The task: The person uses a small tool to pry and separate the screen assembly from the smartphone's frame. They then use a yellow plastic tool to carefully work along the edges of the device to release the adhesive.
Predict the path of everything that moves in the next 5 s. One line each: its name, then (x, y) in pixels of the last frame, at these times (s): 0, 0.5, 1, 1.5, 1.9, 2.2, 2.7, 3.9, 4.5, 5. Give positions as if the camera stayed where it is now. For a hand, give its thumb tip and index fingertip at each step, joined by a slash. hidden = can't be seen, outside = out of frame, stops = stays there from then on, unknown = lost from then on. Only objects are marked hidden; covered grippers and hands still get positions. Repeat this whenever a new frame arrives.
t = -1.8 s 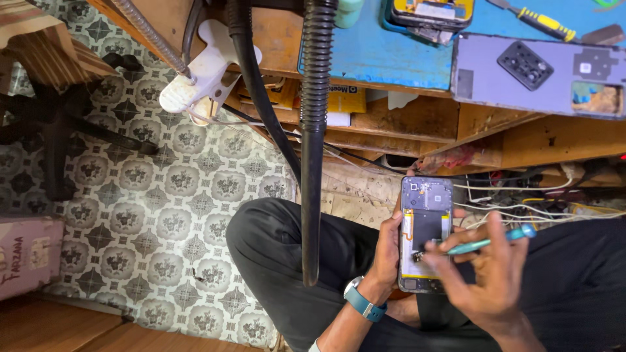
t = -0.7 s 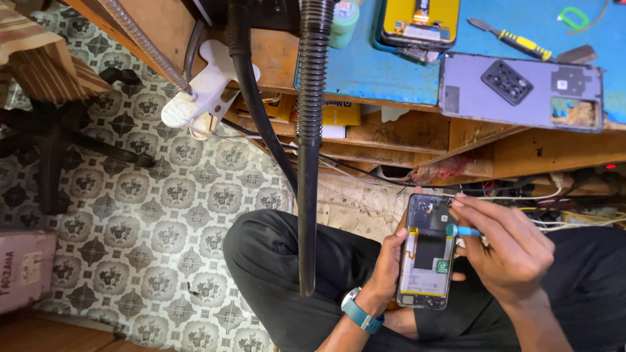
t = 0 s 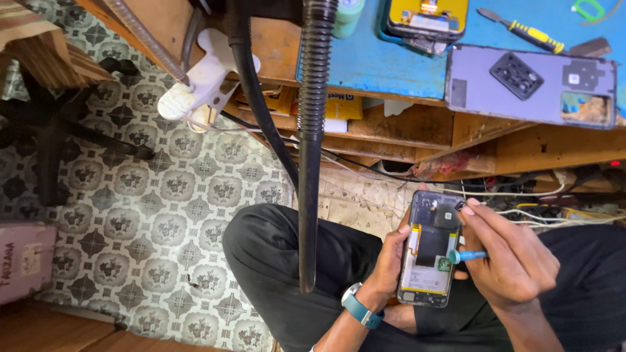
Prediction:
opened smartphone with exposed battery: (430, 248) (430, 248) (426, 245) (430, 253) (431, 253) (431, 253) (430, 253) (428, 253) (413, 245) (422, 252)
teal precision screwdriver: (469, 255) (447, 259) (482, 241) (488, 196) (480, 200) (476, 203) (468, 199) (455, 205) (431, 191) (446, 198)
small black magnet with screws: (460, 205) (438, 210) (434, 248) stops
left hand: (408, 226)/(424, 189) (405, 224)/(422, 191) (402, 218)/(417, 183) (408, 229)/(418, 189) (409, 228)/(420, 188) (411, 228)/(423, 187) (409, 227)/(421, 189) (404, 228)/(418, 189) (385, 218)/(393, 177) (396, 224)/(409, 189)
right hand: (466, 213)/(467, 206) (448, 221)/(446, 211) (467, 248)/(477, 230) (465, 203)/(530, 180) (462, 207)/(518, 191) (457, 208)/(509, 199) (455, 207)/(500, 193) (452, 203)/(477, 196) (422, 202)/(461, 176) (433, 208)/(468, 183)

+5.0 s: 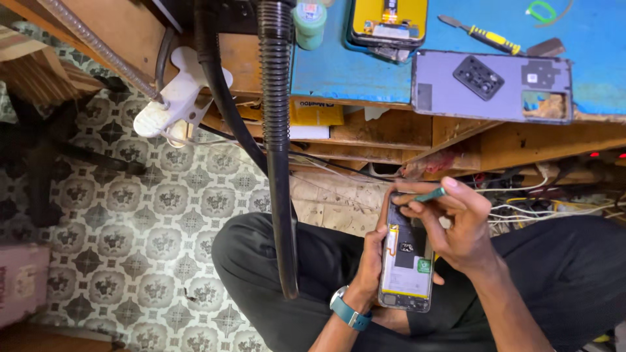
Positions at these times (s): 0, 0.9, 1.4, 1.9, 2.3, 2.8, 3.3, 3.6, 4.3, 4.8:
teal precision screwdriver: (424, 197) (422, 208) (430, 197) (433, 192) (443, 198) (464, 182) (447, 193) (428, 194) stops
left hand: (381, 225)/(393, 189) (393, 225)/(404, 185) (392, 224)/(405, 187) (391, 224)/(402, 186) (390, 225)/(403, 186) (392, 225)/(404, 186) (393, 228)/(406, 186) (394, 230)/(414, 207) (392, 226)/(406, 187) (395, 228)/(409, 188)
right hand: (414, 207)/(442, 181) (417, 209)/(435, 191) (432, 199)/(446, 187) (436, 192)/(455, 171) (429, 203)/(467, 177) (449, 192)/(502, 161) (432, 201)/(480, 183) (418, 202)/(443, 176) (426, 191)/(443, 177) (424, 192)/(441, 174)

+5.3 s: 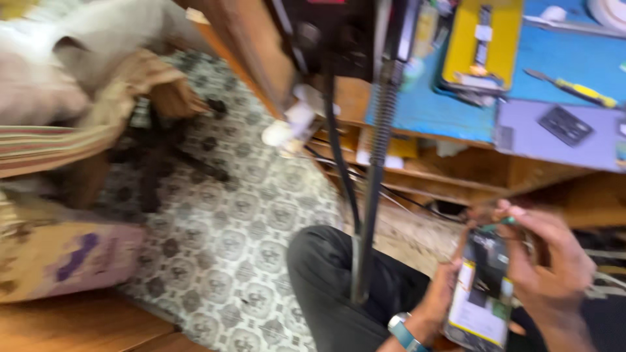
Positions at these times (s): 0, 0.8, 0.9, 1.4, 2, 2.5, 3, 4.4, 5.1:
teal precision screwdriver: (499, 223) (495, 225) (507, 236) (499, 230) (504, 226) (549, 240) (551, 277) (507, 279) (505, 262)
small black magnet with screws: (482, 286) (482, 286) (482, 286) (482, 286) (482, 286) (482, 286) (482, 286) (489, 246) (488, 248)
left hand: (460, 255)/(486, 237) (456, 259)/(496, 268) (448, 271)/(465, 241) (453, 266)/(486, 266) (459, 261)/(475, 228) (459, 260)/(473, 222) (455, 260)/(468, 220) (463, 267)/(473, 226) (462, 267)/(474, 226)
right hand: (507, 228)/(524, 209) (507, 231)/(520, 214) (500, 237)/(528, 224) (496, 235)/(513, 224) (501, 231)/(523, 205) (536, 252)/(611, 212) (490, 289)/(538, 247) (500, 261)/(519, 238) (501, 261)/(496, 243)

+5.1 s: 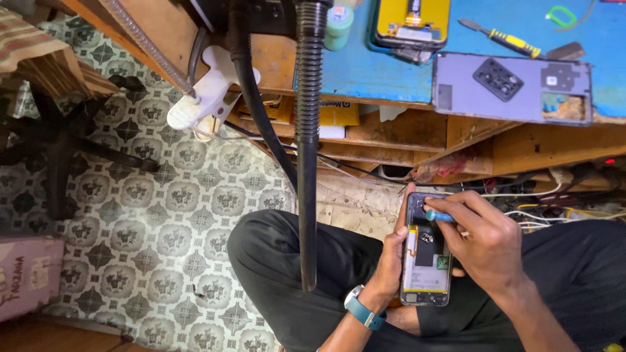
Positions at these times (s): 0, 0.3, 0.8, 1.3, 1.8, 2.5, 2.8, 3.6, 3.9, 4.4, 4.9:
teal precision screwdriver: (441, 217) (424, 221) (496, 195) (470, 199) (469, 201) (449, 207) (450, 198) (482, 226) (437, 243) (451, 246) (456, 264)
small black magnet with screws: (426, 206) (426, 218) (424, 238) (424, 238) (424, 238) (424, 238) (424, 238) (424, 238) (424, 233) (437, 212) (438, 225)
right hand: (438, 216)/(433, 200) (437, 213)/(434, 202) (478, 192)/(486, 178) (456, 208)/(505, 184) (457, 207)/(501, 189) (444, 215)/(477, 202) (447, 200)/(470, 187) (459, 235)/(479, 193) (428, 240)/(441, 219) (453, 218)/(446, 206) (443, 233)/(451, 224)

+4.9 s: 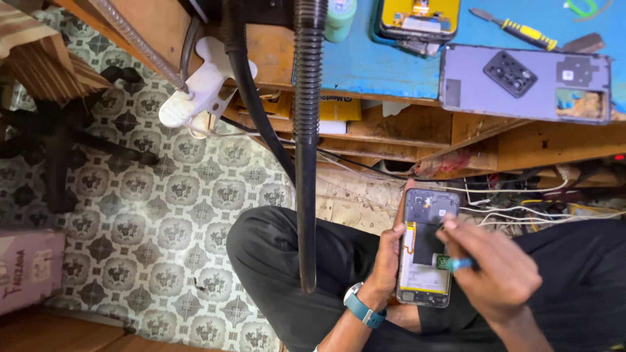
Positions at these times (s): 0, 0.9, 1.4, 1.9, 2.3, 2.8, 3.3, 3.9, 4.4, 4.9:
opened smartphone with exposed battery: (427, 247) (416, 237) (420, 242) (425, 246) stops
teal precision screwdriver: (460, 264) (506, 246) (509, 230) (505, 193) (496, 194) (477, 191) (468, 195) (473, 188) (471, 189) (477, 187)
small black magnet with screws: (442, 225) (426, 240) stops
left hand: (403, 225)/(415, 182) (387, 210)/(432, 191) (392, 219)/(412, 186) (396, 217)/(442, 203) (398, 218)/(434, 203) (398, 217)/(438, 208) (398, 215)/(434, 215) (396, 213)/(441, 207) (399, 214)/(438, 198) (400, 214)/(442, 206)
right hand: (447, 232)/(456, 224) (482, 227)/(492, 212) (487, 196)/(488, 189) (488, 190)/(541, 179) (479, 193)/(529, 186) (470, 195)/(502, 173) (453, 200)/(484, 189) (479, 192)/(491, 179) (464, 196)/(483, 182) (485, 179)/(498, 169)

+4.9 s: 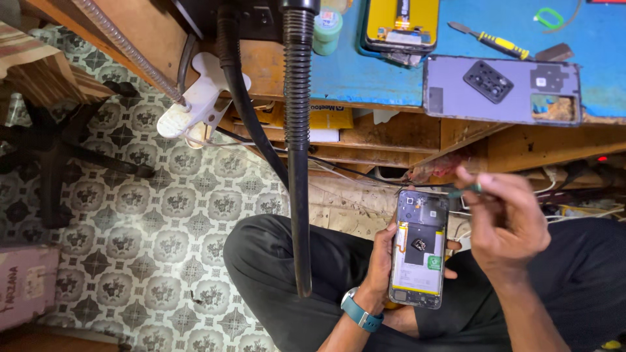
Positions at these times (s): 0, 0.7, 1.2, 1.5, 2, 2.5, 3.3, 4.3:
teal precision screwdriver: (464, 191) (485, 190) (501, 200) (434, 241) (492, 225) (500, 231) (526, 216) (475, 204)
small black magnet with screws: (420, 245) (420, 245) (420, 245) (414, 239) (455, 200) (464, 194) (423, 236) (423, 236)
left hand: (393, 219)/(434, 210) (395, 219)/(434, 205) (391, 223)/(420, 199) (386, 222)/(399, 189) (395, 227)/(409, 189) (396, 227)/(411, 188) stops
right hand: (471, 183)/(483, 173) (472, 197)/(521, 177) (495, 220)/(540, 171) (415, 249)/(433, 218) (468, 203)/(520, 178) (468, 198)/(527, 175) (495, 197)/(515, 179) (469, 205)/(513, 203)

